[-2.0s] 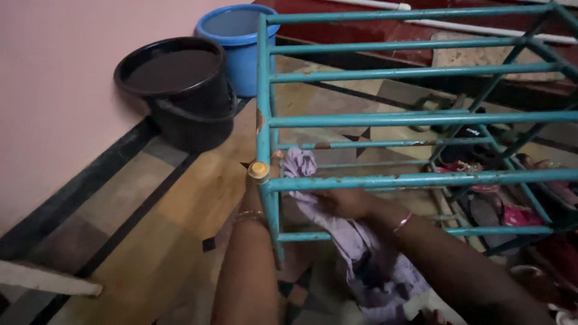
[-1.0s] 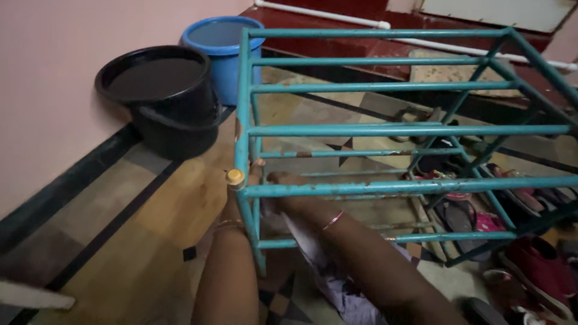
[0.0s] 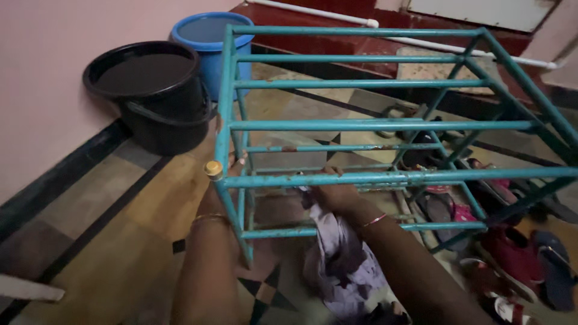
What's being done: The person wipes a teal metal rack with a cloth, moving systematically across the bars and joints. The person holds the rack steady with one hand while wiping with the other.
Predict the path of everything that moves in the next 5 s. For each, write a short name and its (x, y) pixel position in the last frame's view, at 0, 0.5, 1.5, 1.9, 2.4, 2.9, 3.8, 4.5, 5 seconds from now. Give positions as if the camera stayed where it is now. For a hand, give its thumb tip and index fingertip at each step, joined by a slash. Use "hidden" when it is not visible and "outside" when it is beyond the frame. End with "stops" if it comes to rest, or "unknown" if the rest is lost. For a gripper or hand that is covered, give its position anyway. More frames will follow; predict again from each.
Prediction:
light purple cloth: (343, 257) (338, 266) (380, 244) (398, 245) (399, 243) (393, 246) (388, 256) (381, 257) (378, 257)
left hand: (216, 177)/(222, 160) (337, 201)/(328, 184) (385, 190)/(375, 178) (376, 183)/(370, 185) (381, 184)/(371, 186) (383, 185)/(372, 187) (381, 185)/(373, 188) (358, 171)/(354, 165) (281, 140)/(252, 133)
right hand: (309, 192)/(300, 177) (307, 194)/(302, 177) (395, 190)/(395, 180) (442, 194)/(445, 186) (440, 187)/(436, 182) (439, 189)/(440, 183) (402, 186)/(408, 184) (411, 196)/(407, 181) (418, 210)/(412, 191)

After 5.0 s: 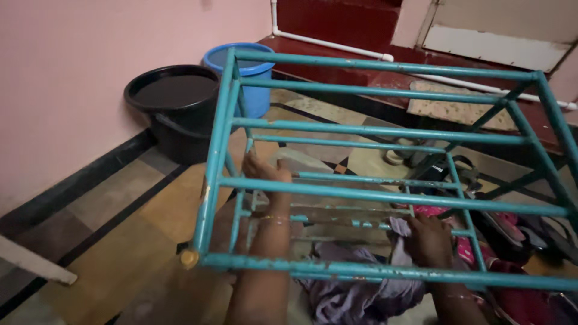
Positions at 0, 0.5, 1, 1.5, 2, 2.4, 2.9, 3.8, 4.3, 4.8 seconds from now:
light purple cloth: (366, 284) (368, 268) (336, 185) (288, 238) (287, 211) (296, 254) (299, 264) (300, 252) (304, 248) (303, 253)
left hand: (278, 160)/(250, 151) (277, 159)/(254, 145) (275, 153)/(270, 142) (255, 164)/(253, 160) (252, 175)/(253, 173) (262, 182)/(267, 175) (262, 175)/(271, 167) (259, 180)/(273, 169) (252, 175)/(269, 162) (249, 174)/(266, 161)
right hand: (409, 239)/(404, 219) (410, 237)/(415, 216) (346, 132)/(357, 119) (240, 166)/(238, 157) (247, 162)/(237, 156) (243, 166)/(232, 158) (250, 164)/(239, 159) (244, 170)/(249, 165) (262, 174)/(256, 171) (250, 174)/(257, 171)

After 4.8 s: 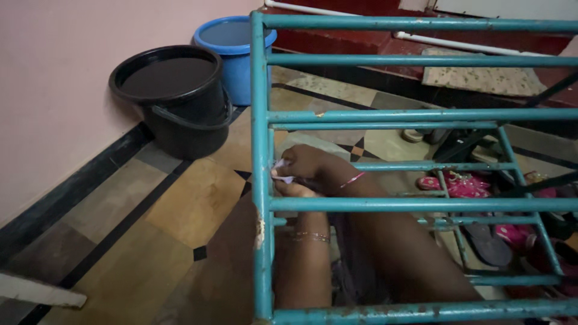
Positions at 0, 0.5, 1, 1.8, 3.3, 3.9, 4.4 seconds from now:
light purple cloth: (350, 257) (366, 266) (373, 268) (366, 252) (368, 252) (391, 250) (400, 247)
left hand: (274, 173)/(291, 155) (278, 182)/(284, 176) (277, 182)/(288, 167) (276, 166)/(288, 156) (290, 157)/(295, 161) (298, 160)/(303, 163) (333, 159)/(343, 167)
right hand: (278, 173)/(283, 168) (294, 169)/(295, 171) (307, 180)/(294, 164) (305, 169)/(299, 165) (317, 166)/(318, 147) (397, 179)/(398, 157) (433, 183)/(431, 159)

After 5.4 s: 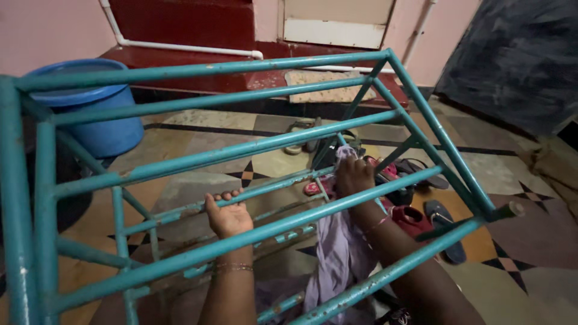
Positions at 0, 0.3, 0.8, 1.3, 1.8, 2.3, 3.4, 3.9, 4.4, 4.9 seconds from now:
light purple cloth: (338, 239) (342, 240) (344, 247) (349, 195) (350, 192) (349, 194) (351, 260) (350, 213) (338, 215) (340, 204)
right hand: (343, 170)/(345, 165) (348, 164)/(353, 163) (346, 182)/(352, 169) (341, 130)/(345, 127) (338, 133)/(336, 133) (344, 124)/(339, 130) (350, 162)/(353, 163) (313, 185)/(328, 162) (342, 168)/(343, 160) (344, 165)/(340, 160)

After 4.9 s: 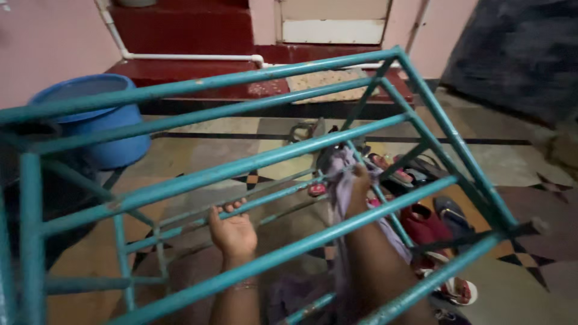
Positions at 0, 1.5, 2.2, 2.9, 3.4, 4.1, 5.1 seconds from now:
light purple cloth: (343, 208) (353, 212) (340, 162) (294, 205) (292, 202) (239, 225) (247, 219)
left hand: (212, 207)/(220, 211) (214, 207)/(222, 213) (215, 210)/(223, 214) (217, 216)/(224, 217) (159, 235)/(150, 233) (105, 199)/(106, 192) (120, 200)/(110, 191)
right hand: (346, 168)/(342, 163) (341, 171)/(343, 162) (297, 153)/(319, 132) (224, 186)/(215, 171) (231, 182)/(224, 173) (143, 229)/(140, 202) (142, 209)/(147, 201)

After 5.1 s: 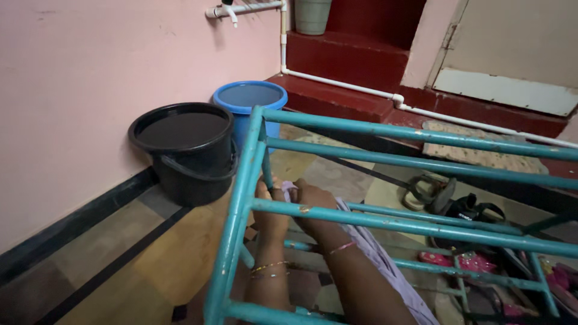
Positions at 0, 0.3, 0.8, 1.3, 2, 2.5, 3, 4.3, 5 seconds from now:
light purple cloth: (372, 251) (371, 252) (418, 258) (376, 257) (463, 271) (449, 263) (485, 240) (456, 273) (476, 281)
left hand: (276, 186)/(271, 176) (276, 190)/(270, 176) (280, 191)/(266, 172) (280, 183)/(274, 172) (284, 190)/(273, 174) (357, 227)/(347, 214) (371, 248)/(341, 242) (366, 228)/(347, 223) (363, 224)/(345, 217)
right hand: (289, 201)/(293, 195) (283, 208)/(286, 198) (346, 184)/(352, 183) (285, 194)/(288, 198) (388, 233)/(389, 210) (375, 207)/(372, 195) (431, 208)/(431, 194) (451, 205)/(453, 198) (425, 264)/(430, 260)

